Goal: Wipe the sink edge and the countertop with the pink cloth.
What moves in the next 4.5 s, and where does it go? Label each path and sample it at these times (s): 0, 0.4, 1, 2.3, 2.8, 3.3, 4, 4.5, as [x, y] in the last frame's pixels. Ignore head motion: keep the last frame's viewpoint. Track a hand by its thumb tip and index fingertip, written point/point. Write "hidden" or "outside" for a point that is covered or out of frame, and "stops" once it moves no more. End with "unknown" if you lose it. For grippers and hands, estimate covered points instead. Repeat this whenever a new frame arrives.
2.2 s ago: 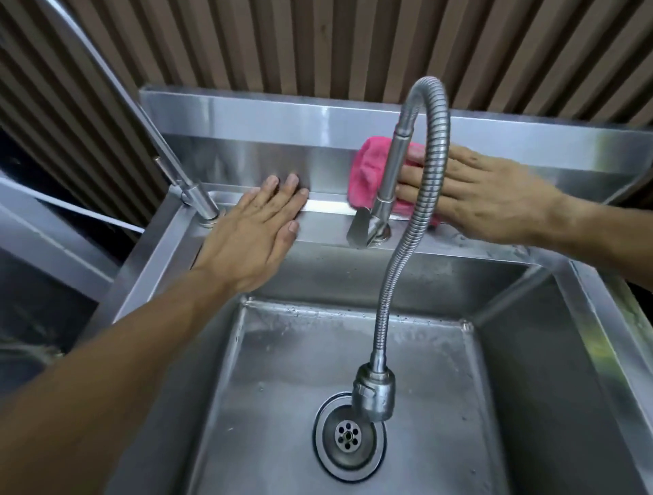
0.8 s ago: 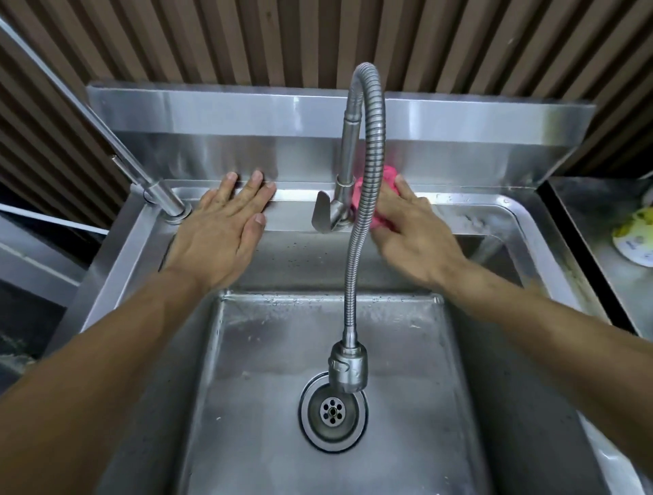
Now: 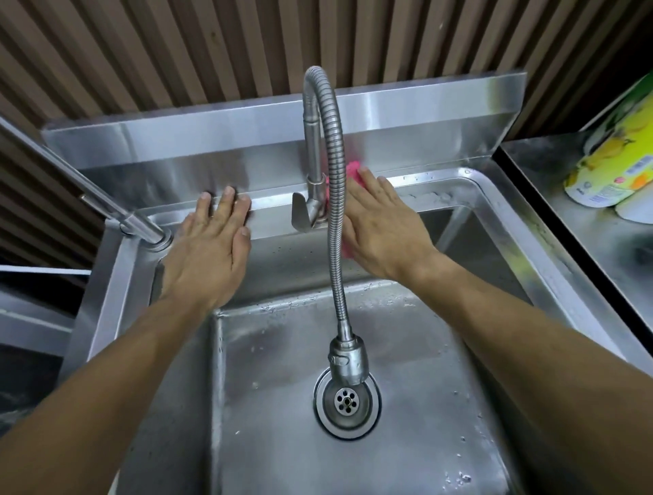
pink cloth: [352, 179] [369, 176] [364, 177] [408, 171] [427, 166] [417, 103] [417, 170] [481, 150]
left hand: [244, 228]/[245, 196] [277, 229]/[279, 196] [277, 230]/[279, 196] [381, 205]/[356, 176] [379, 202]/[365, 176] [376, 210]/[366, 180] [380, 204]/[368, 177] [380, 204]/[368, 177]
right hand: [341, 209]/[336, 177] [359, 200]/[366, 169] [359, 201]/[360, 172] [402, 190]/[405, 161] [411, 182]/[426, 153] [411, 130]/[427, 91] [416, 189]/[427, 165] [471, 172]/[503, 149]

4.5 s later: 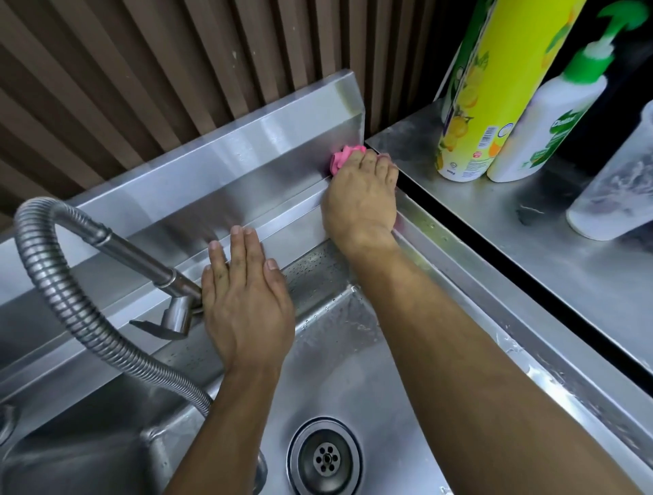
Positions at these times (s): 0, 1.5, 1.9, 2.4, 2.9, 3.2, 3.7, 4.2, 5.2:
pink cloth: [347, 159] [392, 207] [388, 188] [404, 216] [407, 214] [434, 250] [404, 211] [444, 241] [537, 351]
left hand: [262, 263]/[242, 233] [331, 224]/[323, 197] [349, 205]/[352, 174] [348, 205]/[353, 171] [344, 201]/[360, 172] [370, 207]/[374, 175] [365, 205]/[376, 172] [381, 219]/[400, 186] [437, 255]/[451, 218]
right hand: [346, 186]/[367, 150] [400, 234]/[392, 208] [361, 209]/[385, 176] [384, 251]/[407, 207] [391, 246]/[412, 203] [419, 291]/[441, 243] [405, 234]/[412, 204] [427, 273]/[449, 226] [513, 395]/[541, 337]

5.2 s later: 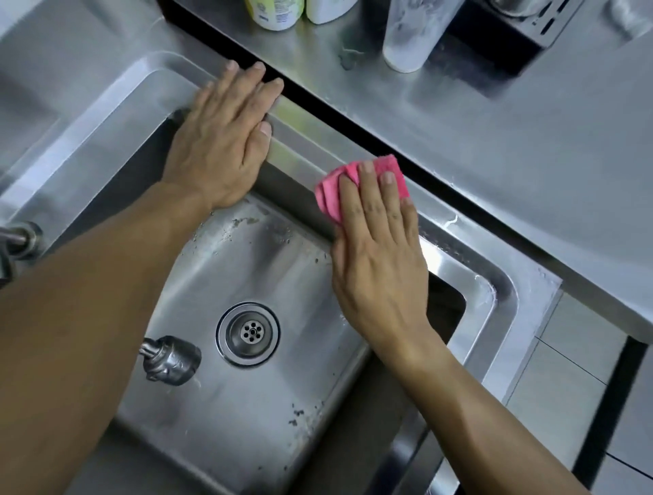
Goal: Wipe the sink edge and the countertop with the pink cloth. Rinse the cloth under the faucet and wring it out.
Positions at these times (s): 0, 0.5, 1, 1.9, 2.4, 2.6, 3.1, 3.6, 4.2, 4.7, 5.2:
pink cloth: [355, 186] [406, 199] [433, 225] [492, 292] [480, 283] [470, 334] [495, 281] [487, 306] [436, 381] [336, 415] [236, 396]
left hand: [266, 121]/[274, 76] [282, 132]/[291, 82] [348, 174]/[357, 125] [415, 238]/[419, 183] [442, 224]/[449, 173] [442, 225]/[447, 175] [440, 226]/[440, 180] [436, 225]/[438, 179] [444, 235]/[439, 184] [257, 442]/[266, 413] outside
right hand: [343, 227]/[357, 173] [401, 240]/[415, 189] [445, 253]/[441, 199] [524, 313]/[484, 268] [501, 295]/[485, 245] [498, 368]/[464, 321] [522, 296]/[505, 245] [496, 350]/[485, 296] [448, 429]/[430, 374] [331, 409]/[300, 392] [226, 394]/[204, 383]

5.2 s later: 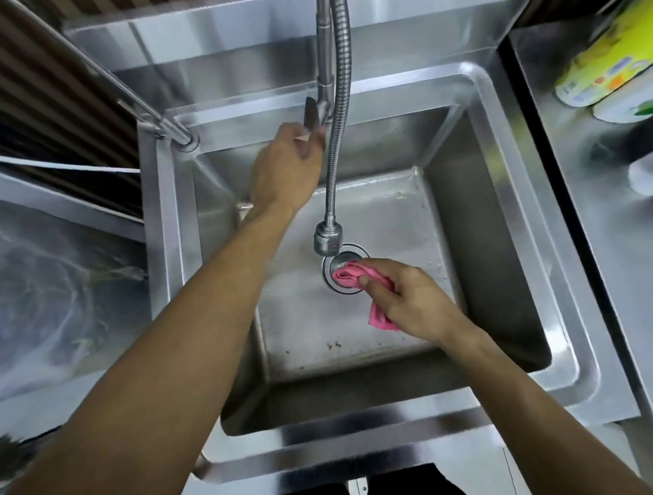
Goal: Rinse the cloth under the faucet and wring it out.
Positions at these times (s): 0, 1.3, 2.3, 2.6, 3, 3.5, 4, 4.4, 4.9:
pink cloth: [365, 286] [347, 288] [337, 288] [340, 296] [339, 300] [343, 253] [339, 237] [342, 236] [355, 282]
metal faucet lever: [311, 115] [298, 121] [298, 121] [298, 121] [298, 121] [298, 121] [312, 115] stops
left hand: [322, 125]/[310, 135] [326, 268]/[331, 269] [324, 251]/[326, 257] [323, 259]/[329, 265] [337, 287]/[336, 282] [296, 156]/[302, 155] [319, 123]/[307, 108] [313, 181]/[315, 189] [353, 284]/[357, 293]
right hand: [364, 279]/[353, 264] [348, 258]/[342, 263] [336, 256]/[338, 263] [338, 265]/[340, 270] [345, 311]/[341, 290] [364, 254]/[336, 233] [360, 236]/[334, 217] [365, 233]/[340, 216] [357, 261]/[341, 256]

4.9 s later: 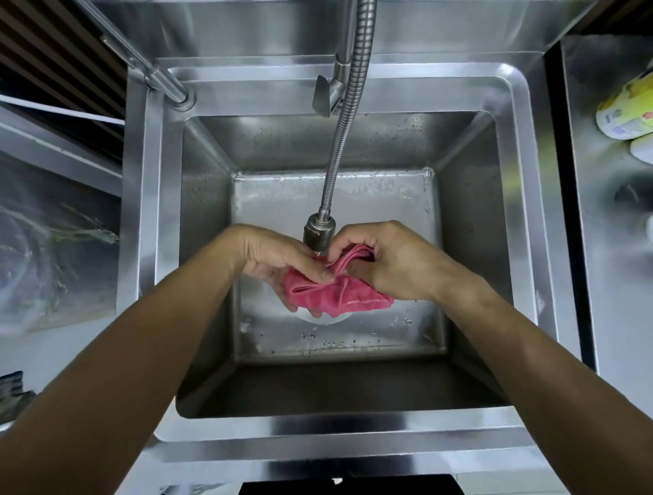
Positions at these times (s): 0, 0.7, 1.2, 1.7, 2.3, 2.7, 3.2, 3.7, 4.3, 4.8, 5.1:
pink cloth: [337, 288] [364, 294] [331, 272] [322, 297] [363, 282] [336, 274] [333, 278] [331, 289] [339, 276] [334, 280] [332, 286]
left hand: [332, 293]/[337, 297] [337, 265]/[347, 268] [311, 273]/[314, 268] [338, 319]/[330, 316] [323, 248]/[339, 247] [312, 270]/[317, 267] [313, 291]/[316, 287] [319, 314]/[318, 307] [299, 278]/[311, 261] [313, 278]/[312, 270] [318, 297]/[312, 296]
right hand: [342, 265]/[326, 259] [354, 297]/[319, 303] [345, 283]/[336, 271] [347, 283]/[337, 261] [365, 298]/[322, 307] [343, 301]/[336, 286] [345, 284]/[332, 267] [333, 321]/[335, 288] [334, 313]/[337, 300] [339, 301]/[340, 290] [339, 290]/[339, 282]

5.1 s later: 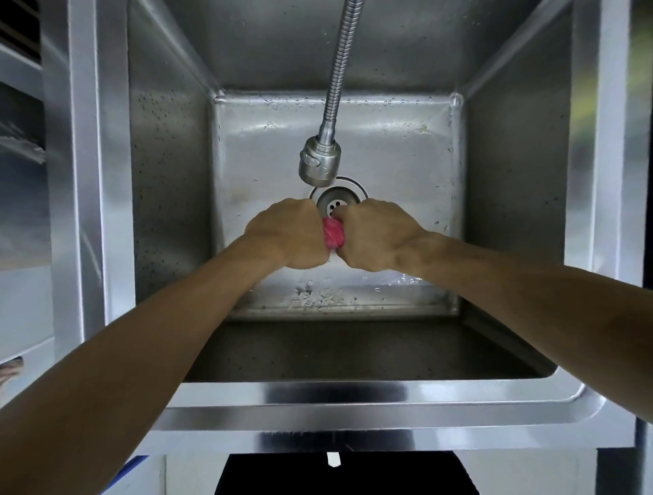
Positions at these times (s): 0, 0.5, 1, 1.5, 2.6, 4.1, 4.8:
pink cloth: [333, 233] [336, 224] [347, 221] [339, 233] [332, 233] [339, 243] [334, 225]
left hand: [316, 246]/[309, 244] [327, 251]/[321, 244] [326, 227]/[326, 209] [308, 221]/[311, 210] [315, 247]/[312, 243] [325, 265]/[327, 254] [322, 237]/[322, 214]
right hand: [342, 238]/[341, 229] [344, 230]/[337, 210] [351, 257]/[328, 245] [340, 279]/[356, 259] [344, 233]/[337, 225] [353, 255]/[349, 234] [343, 246]/[344, 230]

